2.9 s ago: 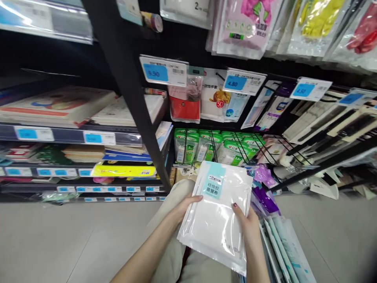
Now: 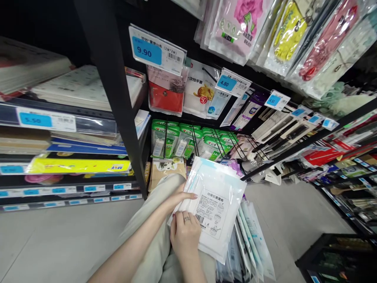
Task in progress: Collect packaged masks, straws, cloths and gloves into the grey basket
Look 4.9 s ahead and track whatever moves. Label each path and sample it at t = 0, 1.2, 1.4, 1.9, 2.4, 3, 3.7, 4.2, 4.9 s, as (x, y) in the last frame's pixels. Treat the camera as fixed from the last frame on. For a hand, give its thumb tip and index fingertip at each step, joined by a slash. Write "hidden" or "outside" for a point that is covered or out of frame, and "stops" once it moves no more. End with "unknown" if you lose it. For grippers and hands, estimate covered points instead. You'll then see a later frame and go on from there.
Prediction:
white steamer cloth packet with teal label: (212, 210) (208, 214) (209, 212) (271, 247) (231, 243) (225, 244) hidden hidden hidden
white steamer cloth packet with teal label: hidden hidden hidden (202, 204) (201, 204) (201, 204) (202, 205) (206, 209) (213, 208)
left hand: (197, 196)/(198, 185) (199, 194)/(198, 183) (199, 191)/(198, 182) (200, 192)/(198, 184) (201, 192)/(197, 185) (201, 193)/(197, 185) (201, 192)/(198, 185) (200, 190)/(200, 182) (195, 186)/(198, 181)
right hand: (179, 217)/(175, 218) (221, 220)/(223, 218) (227, 219)/(228, 224) (280, 258)/(286, 264) (241, 250)/(239, 247) (234, 258)/(231, 245) (228, 230)/(228, 226) (220, 221)/(225, 217) (210, 212)/(202, 208)

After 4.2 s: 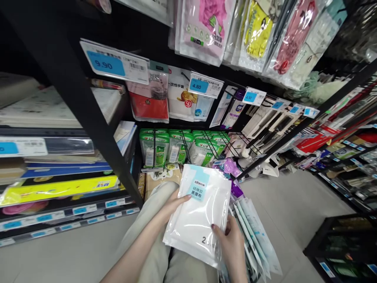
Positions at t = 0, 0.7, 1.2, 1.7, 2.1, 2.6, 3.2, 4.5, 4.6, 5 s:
white steamer cloth packet with teal label: (200, 214) (207, 212) (205, 212) (204, 212) (204, 211) (223, 211) (237, 248) (232, 247) stops
right hand: (216, 224)/(221, 218) (202, 217)/(195, 214) (225, 214)/(231, 210) (220, 221)/(222, 222) (220, 222)/(223, 223) (238, 222)/(241, 223) (253, 260)/(253, 259) (243, 260)/(241, 256) (241, 261)/(240, 253) (238, 262)/(238, 255)

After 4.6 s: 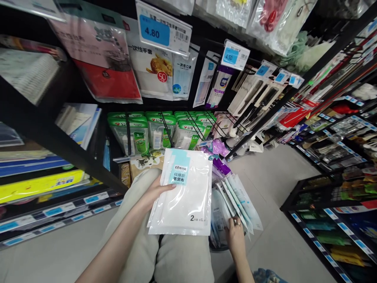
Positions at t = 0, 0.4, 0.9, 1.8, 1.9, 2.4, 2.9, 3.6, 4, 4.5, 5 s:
white steamer cloth packet with teal label: (184, 192) (183, 192) (183, 193) (185, 194) (188, 196) (237, 199) (183, 194) (185, 193) (185, 193) (195, 198) (245, 200)
white steamer cloth packet with teal label: hidden hidden hidden hidden hidden (181, 191) hidden hidden hidden (173, 189) (181, 190)
right hand: (229, 226)/(228, 220) (227, 227)/(228, 222) (222, 220)/(218, 216) (202, 198)/(209, 195) (202, 198)/(208, 198) (243, 202)/(245, 202) (177, 196)/(175, 188) (195, 198)/(202, 192) (195, 199)/(202, 192) (204, 200)/(207, 194) (253, 213)/(258, 217)

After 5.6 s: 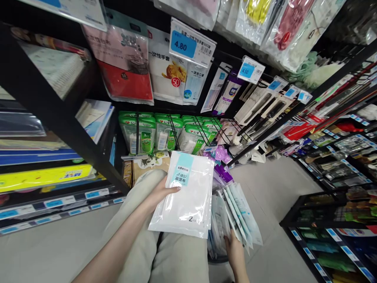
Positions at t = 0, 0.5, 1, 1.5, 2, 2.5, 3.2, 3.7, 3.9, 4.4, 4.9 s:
white steamer cloth packet with teal label: (185, 193) (185, 193) (185, 194) (185, 193) (185, 194) (187, 196) (218, 198) (189, 191) (193, 192) stops
left hand: (182, 187)/(180, 176) (181, 187)/(180, 175) (181, 187)/(180, 176) (181, 187)/(180, 175) (182, 188)/(180, 176) (181, 188)/(180, 175) (179, 184)/(180, 173) (171, 173)/(180, 173) (178, 185)/(181, 174) stops
right hand: (228, 235)/(228, 230) (227, 234)/(222, 227) (218, 228)/(217, 226) (223, 228)/(226, 222) (220, 226)/(225, 221) (199, 203)/(212, 196) (232, 206)/(236, 209) (192, 210)/(186, 193) (172, 216)/(170, 199) (166, 216)/(168, 200) (165, 217)/(168, 200)

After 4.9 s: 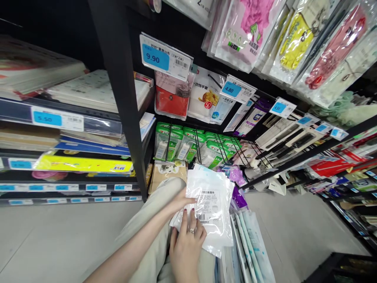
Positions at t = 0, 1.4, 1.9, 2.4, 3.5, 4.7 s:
white steamer cloth packet with teal label: (209, 208) (209, 207) (205, 209) (222, 217) (229, 253) (229, 248)
white steamer cloth packet with teal label: hidden hidden hidden (196, 206) (206, 210) (206, 209)
right hand: (180, 227)/(185, 211) (180, 227)/(185, 211) (213, 212)/(227, 208) (232, 223)/(233, 221) (236, 270)/(236, 261) (229, 272)/(226, 266)

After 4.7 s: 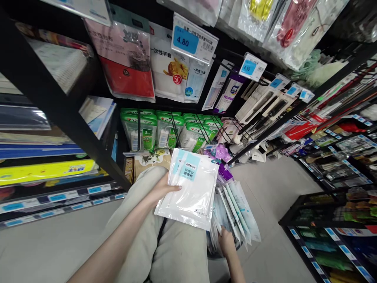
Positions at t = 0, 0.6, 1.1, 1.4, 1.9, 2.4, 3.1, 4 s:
left hand: (184, 187)/(181, 172) (184, 187)/(182, 172) (183, 187)/(181, 172) (184, 187)/(182, 172) (184, 187)/(182, 173) (183, 187)/(181, 173) (184, 187)/(182, 172) (174, 172)/(182, 170)
right hand: (222, 233)/(219, 229) (218, 228)/(228, 218) (221, 229)/(222, 220) (218, 228)/(220, 219) (222, 224)/(224, 210) unknown

